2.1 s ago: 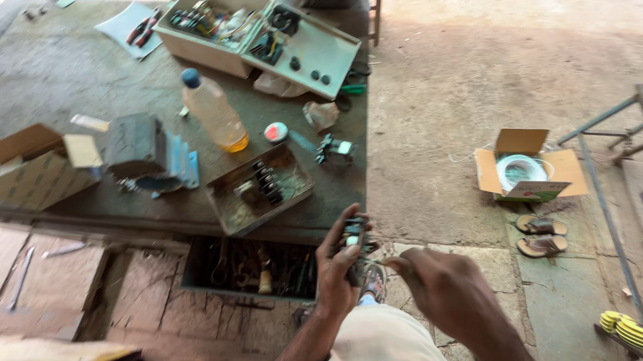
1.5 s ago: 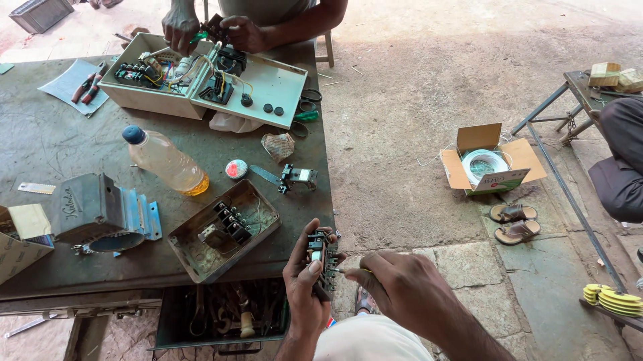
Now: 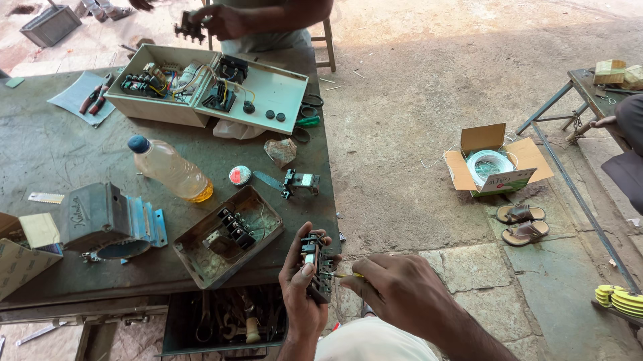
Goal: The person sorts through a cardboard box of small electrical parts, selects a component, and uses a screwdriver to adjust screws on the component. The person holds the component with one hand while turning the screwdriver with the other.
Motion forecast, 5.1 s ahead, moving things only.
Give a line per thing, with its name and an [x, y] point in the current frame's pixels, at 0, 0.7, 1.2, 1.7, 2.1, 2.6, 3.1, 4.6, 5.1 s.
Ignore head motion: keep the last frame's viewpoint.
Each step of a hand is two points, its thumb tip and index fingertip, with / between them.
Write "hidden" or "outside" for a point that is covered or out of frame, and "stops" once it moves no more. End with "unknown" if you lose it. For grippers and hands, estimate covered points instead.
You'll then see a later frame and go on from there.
black electrical contactor block: [316, 268] [308, 273] [304, 273] [303, 274] [307, 271] [303, 272] [299, 256] [314, 220] [274, 251]
yellow-handled screwdriver: [356, 275] [345, 281] [340, 279] [342, 280] [346, 274] [337, 273] [359, 258] [394, 209] [326, 245]
left hand: [311, 264]/[308, 225] [298, 273]/[300, 231] [294, 273]/[297, 230] [295, 272]/[295, 229] [298, 269]/[298, 229] [289, 265]/[296, 234] [291, 247]/[289, 227] [309, 212]/[296, 200] [265, 251]/[253, 230]
right hand: [346, 287]/[358, 277] [340, 298]/[355, 282] [334, 292]/[345, 275] [331, 294]/[340, 275] [335, 287]/[346, 275] [325, 289]/[336, 271] [350, 270]/[359, 256] [388, 218]/[387, 210] [325, 251]/[324, 244]

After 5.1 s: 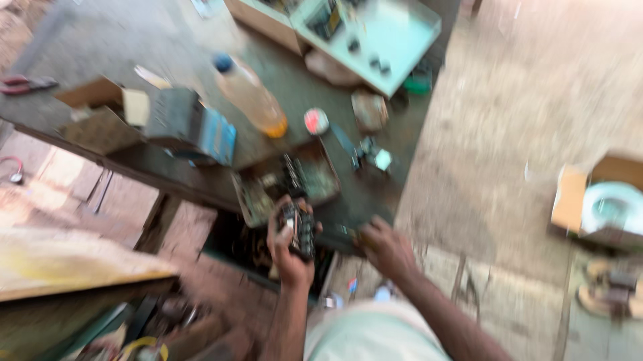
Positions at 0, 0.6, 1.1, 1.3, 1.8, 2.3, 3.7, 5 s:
black electrical contactor block: [298, 230] [256, 243] [259, 242] [261, 240] [266, 239] [274, 244] [272, 249] [283, 271]
yellow-handled screwdriver: [360, 238] [350, 215] [354, 213] [356, 212] [368, 215] [342, 245] [329, 264] [334, 272]
left hand: [288, 227]/[287, 195] [235, 238]/[253, 198] [241, 238]/[258, 199] [242, 236]/[260, 198] [246, 236]/[264, 197] [254, 241]/[275, 198] [238, 249]/[275, 204] [305, 322]/[253, 229]
right hand: [356, 243]/[359, 235] [343, 219]/[351, 211] [347, 218]/[355, 213] [346, 218]/[355, 212] [358, 224]/[365, 225] [329, 250]/[330, 245] [312, 267]/[317, 263] [339, 279]/[335, 267]

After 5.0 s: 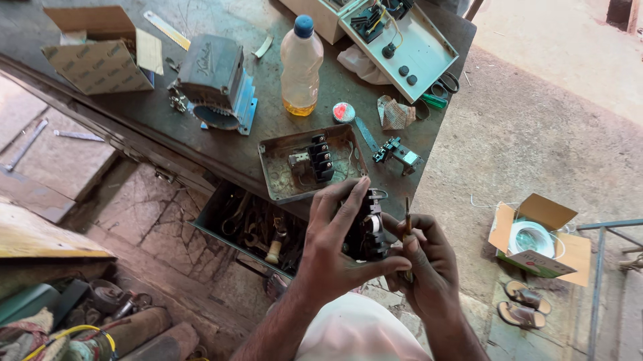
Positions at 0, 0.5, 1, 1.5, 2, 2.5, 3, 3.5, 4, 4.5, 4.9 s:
black electrical contactor block: [369, 227] [375, 225] [373, 228] [336, 217] [339, 220] [335, 219] [338, 216] [339, 217] [343, 223] [333, 226] [332, 229]
yellow-handled screwdriver: [408, 235] [414, 235] [428, 234] [398, 248] [389, 239] [371, 230] [374, 224] [386, 228] [386, 229] [372, 229] [373, 236]
left hand: [405, 268]/[361, 179] [362, 245]/[362, 180] [397, 264]/[368, 217] [289, 207]/[339, 190] [297, 219]/[333, 205] [308, 234]/[323, 211] [310, 226]/[326, 210] [309, 223]/[328, 207] [312, 227]/[332, 211] [302, 228]/[323, 214] [302, 229]/[324, 214]
right hand: [415, 239]/[406, 231] [395, 252]/[404, 235] [415, 249]/[414, 235] [389, 253]/[392, 234] [385, 241]/[382, 228] [379, 246]/[369, 221] [379, 246]/[392, 232] [379, 244]/[399, 234] [385, 251]/[396, 229] [375, 247]/[386, 231] [370, 256]/[384, 238]

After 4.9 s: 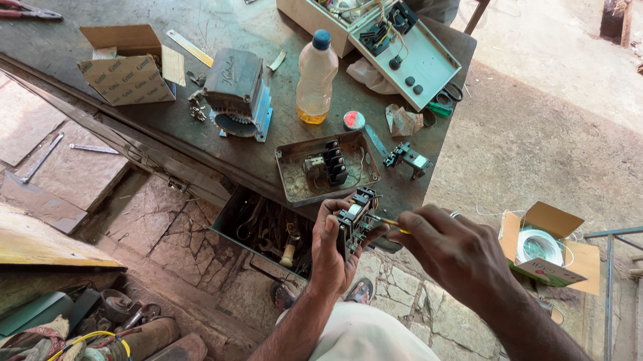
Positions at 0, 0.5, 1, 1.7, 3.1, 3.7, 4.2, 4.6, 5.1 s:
black electrical contactor block: [357, 221] [358, 224] [356, 227] [357, 219] [370, 217] [377, 218] [397, 233] [402, 235] [401, 238]
yellow-handled screwdriver: [396, 225] [402, 228] [397, 233] [402, 221] [440, 218] [405, 200] [439, 216] [433, 244] [436, 245]
left hand: [330, 219]/[348, 208] [332, 222]/[351, 211] [324, 224]/[357, 198] [324, 211]/[359, 187] [386, 227]/[367, 196] [399, 235]/[373, 193] [421, 275]/[395, 202] [426, 274]/[407, 204] [426, 276]/[420, 214]
right hand: [394, 243]/[406, 227] [397, 243]/[412, 230] [394, 254]/[407, 233] [390, 236]/[406, 222] [422, 213]/[420, 208] [392, 197]/[399, 190] [424, 209]/[417, 205] [425, 257]/[406, 235] [421, 258]/[405, 237]

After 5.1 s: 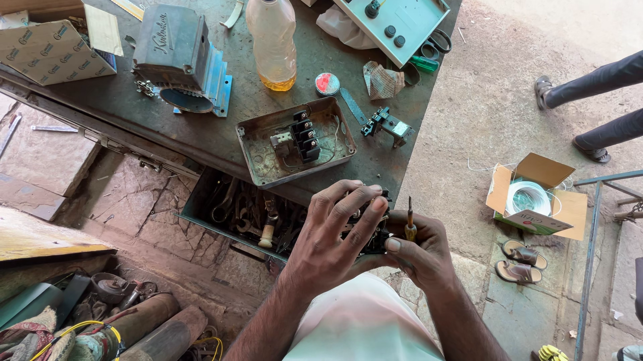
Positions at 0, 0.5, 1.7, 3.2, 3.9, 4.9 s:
black electrical contactor block: [369, 223] [368, 222] [336, 211] [347, 199] stops
yellow-handled screwdriver: [410, 226] [418, 227] [359, 253] [386, 220] [365, 219] [400, 207]
left hand: [396, 264]/[383, 203] [390, 253]/[374, 214] [292, 219]/[325, 198] [328, 220]/[336, 192] [314, 206]/[330, 188] [318, 202]/[333, 182]
right hand: [393, 242]/[377, 217] [397, 242]/[383, 219] [361, 268]/[356, 232] [388, 237]/[389, 217] [371, 248]/[385, 230] [392, 215]/[389, 205]

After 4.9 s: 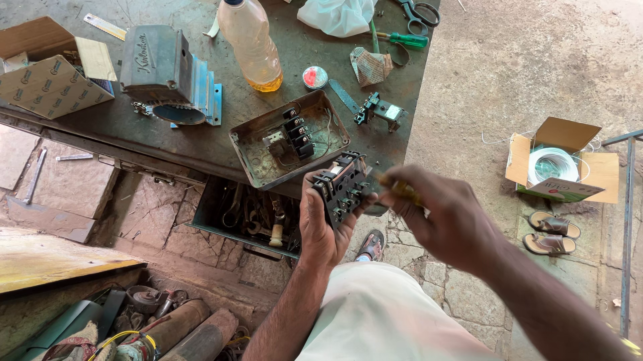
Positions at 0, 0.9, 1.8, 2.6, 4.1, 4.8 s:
black electrical contactor block: [343, 189] [368, 192] [340, 177] [342, 179] [337, 176] [337, 167]
yellow-handled screwdriver: [398, 188] [385, 205] [372, 191] [363, 198] [359, 191] [357, 180]
left hand: [314, 193]/[330, 172] [388, 215]/[364, 184] [305, 174]/[329, 160] [304, 179]/[333, 160] [303, 175]/[325, 157] [300, 164]/[323, 150]
right hand: [390, 197]/[386, 188] [392, 189]/[374, 189] [382, 194]/[369, 185] [362, 206]/[359, 188] [370, 209]/[359, 180] [357, 195]/[361, 175]

